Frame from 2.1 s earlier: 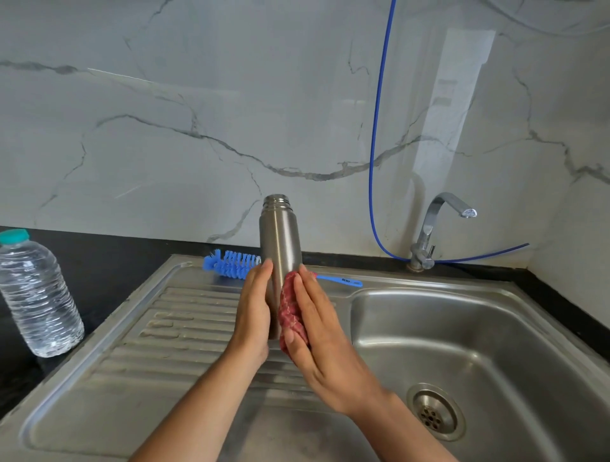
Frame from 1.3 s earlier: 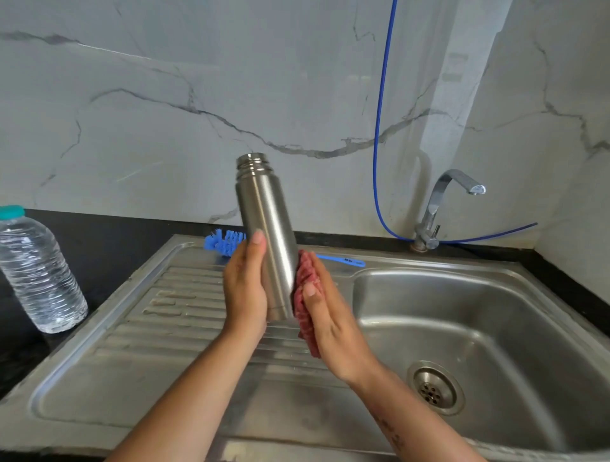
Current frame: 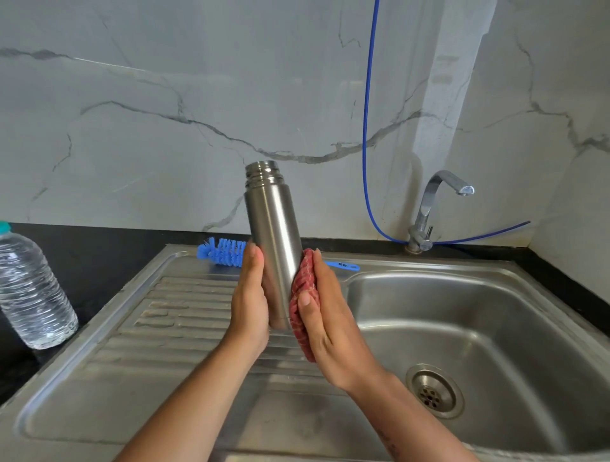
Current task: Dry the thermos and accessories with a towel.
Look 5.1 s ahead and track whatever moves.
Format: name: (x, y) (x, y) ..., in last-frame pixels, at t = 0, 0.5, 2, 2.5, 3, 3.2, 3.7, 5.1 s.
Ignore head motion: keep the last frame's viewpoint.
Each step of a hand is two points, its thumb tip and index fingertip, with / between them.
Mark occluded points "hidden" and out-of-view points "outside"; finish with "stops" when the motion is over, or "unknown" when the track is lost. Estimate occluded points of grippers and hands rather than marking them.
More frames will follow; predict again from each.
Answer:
stainless steel thermos: (275, 243) (329, 284) (301, 265) (253, 251) (242, 247) (258, 251) (309, 278) (336, 304)
red checked towel: (302, 300) (359, 267) (325, 282) (331, 296) (318, 307) (335, 307) (368, 264) (390, 286)
left hand: (260, 247)/(280, 247) (342, 300)/(341, 274) (312, 267)/(305, 251) (290, 256)/(280, 241) (299, 265)/(284, 242) (304, 275)/(294, 248) (332, 314)/(319, 273) (347, 353)/(343, 293)
right hand: (303, 292)/(313, 250) (372, 252)/(373, 218) (332, 269)/(330, 239) (342, 261)/(315, 259) (340, 270)/(314, 267) (342, 268)/(314, 269) (402, 239)/(358, 245) (381, 253)/(377, 247)

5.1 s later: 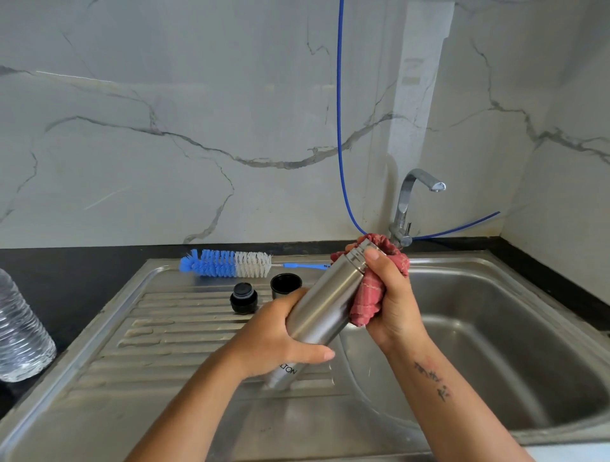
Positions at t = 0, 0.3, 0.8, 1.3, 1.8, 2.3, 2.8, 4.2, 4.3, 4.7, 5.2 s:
stainless steel thermos: (322, 307) (327, 309) (327, 313) (328, 305) (328, 305) (327, 314) (329, 304) (117, 337) stops
red checked towel: (373, 284) (386, 281) (385, 283) (379, 282) (379, 282) (379, 287) (367, 280) (335, 312) (336, 312) (335, 313) (335, 306)
left hand: (336, 353)/(328, 295) (327, 358)/(331, 303) (331, 366)/(334, 308) (334, 354)/(326, 289) (339, 351)/(327, 289) (338, 364)/(335, 304) (353, 341)/(324, 287) (173, 362)/(69, 324) (174, 363)/(59, 327) (262, 308)/(248, 285) (255, 290)/(247, 283)
right hand: (362, 253)/(357, 247) (374, 248)/(372, 249) (373, 246)/(371, 248) (368, 248)/(374, 252) (372, 250)/(381, 253) (365, 251)/(372, 249) (368, 244)/(371, 247) (349, 276)/(329, 284) (349, 275)/(329, 282) (345, 276)/(326, 284) (343, 278)/(329, 283)

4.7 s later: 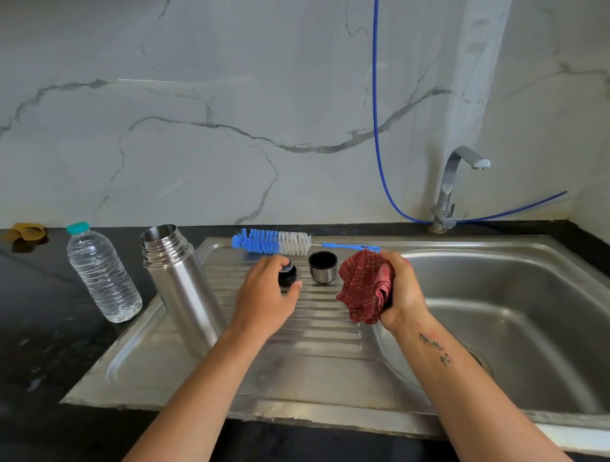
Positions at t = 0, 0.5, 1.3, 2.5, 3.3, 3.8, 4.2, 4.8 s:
red checked towel: (365, 286) (366, 279) (363, 272) (358, 259) (344, 265) (347, 275) (357, 257) (347, 280)
black thermos stopper: (287, 273) (290, 265) (342, 262) (317, 253) (319, 250) (330, 257) stops
left hand: (298, 278)/(287, 257) (295, 264)/(288, 258) (357, 274)/(346, 242) (324, 246)/(316, 244) (331, 254)/(325, 238) (343, 267)/(331, 243) (338, 259)/(333, 249) (343, 267)/(327, 238)
right hand: (376, 252)/(358, 259) (374, 254)/(360, 258) (368, 240)/(344, 253) (368, 237)/(352, 229) (328, 260)/(325, 257) (351, 246)/(337, 271) (353, 243)/(351, 223) (351, 246)/(341, 274)

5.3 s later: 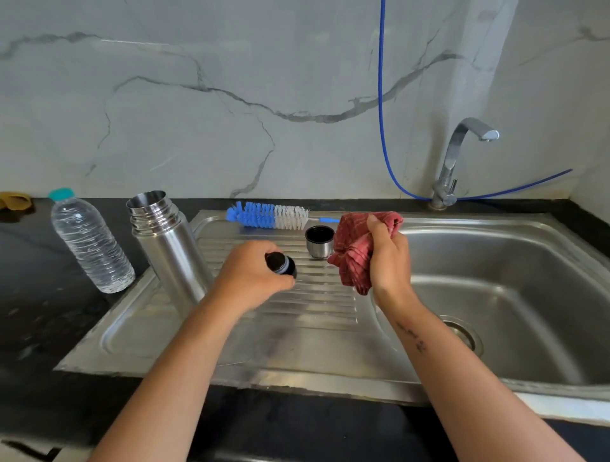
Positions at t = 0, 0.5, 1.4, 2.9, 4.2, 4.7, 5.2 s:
red checked towel: (357, 250) (361, 253) (366, 249) (377, 242) (360, 244) (379, 236) (388, 230)
black thermos stopper: (281, 266) (252, 312) (272, 282) stops
steel thermos cup lid with black lining: (319, 241) (319, 241) (319, 241) (358, 229) (345, 218) (361, 225) (350, 249)
left hand: (293, 283)/(285, 265) (263, 322)/(249, 284) (298, 293)/(272, 257) (368, 228)/(361, 214) (352, 224)/(338, 203) (366, 235)/(352, 215) (364, 254)/(358, 241)
right hand: (367, 216)/(349, 237) (375, 221)/(355, 235) (380, 218)/(359, 232) (384, 216)/(361, 219) (370, 223)/(358, 245) (388, 213)/(365, 211) (402, 210)/(385, 211)

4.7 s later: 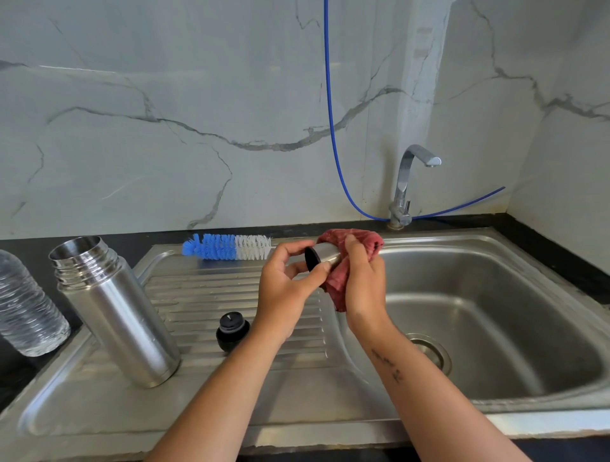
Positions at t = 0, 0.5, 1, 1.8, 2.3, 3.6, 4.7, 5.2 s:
red checked towel: (341, 265) (349, 258) (310, 278) (324, 288) (338, 295) (342, 297) (351, 272) (338, 277)
steel thermos cup lid with black lining: (322, 256) (313, 280) (289, 269) (305, 265) (317, 263) (314, 272) (290, 294) (288, 345)
left hand: (328, 266)/(312, 245) (327, 285)/(321, 270) (284, 240)/(307, 263) (299, 239)/(313, 256) (314, 252)/(319, 243) (304, 250)/(310, 260) (312, 311)/(291, 273) (309, 363)/(287, 324)
right hand: (348, 242)/(325, 241) (361, 237)/(344, 240) (300, 265)/(302, 278) (317, 244)/(306, 267) (320, 246)/(305, 255) (319, 252)/(313, 262) (357, 240)/(345, 254) (331, 269)/(326, 262)

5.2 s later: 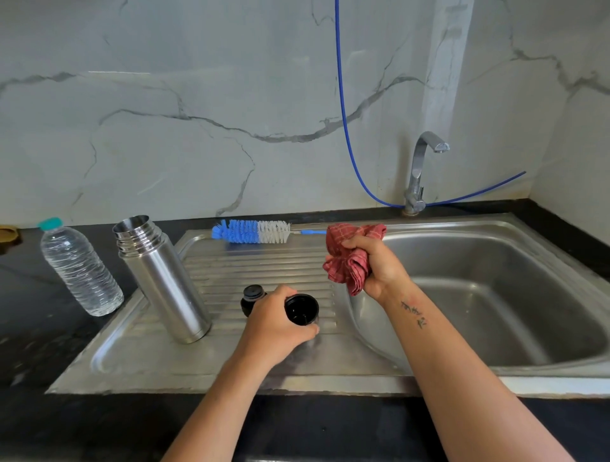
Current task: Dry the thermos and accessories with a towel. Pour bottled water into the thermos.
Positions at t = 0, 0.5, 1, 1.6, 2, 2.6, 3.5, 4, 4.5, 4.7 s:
red checked towel: (347, 255) (436, 270) outside outside outside outside hidden hidden hidden hidden
plastic water bottle with teal cap: (81, 269) (81, 269) (81, 269) (81, 269) (81, 269) (81, 269) (81, 269) (77, 266) (59, 322) (101, 356)
left hand: (320, 328)/(301, 295) (451, 317)/(429, 303) (514, 378)/(476, 377) (511, 377)/(471, 377) (512, 377)/(474, 378) (511, 370)/(477, 369) (71, 278)/(79, 293) (98, 256)/(66, 256) (83, 308)/(46, 296) (136, 344)/(99, 315)
right hand: (340, 248)/(337, 242) (436, 267)/(435, 256) outside outside outside outside (200, 259)/(193, 268) (193, 272)/(186, 269) (165, 314)/(173, 294) outside/(121, 343)

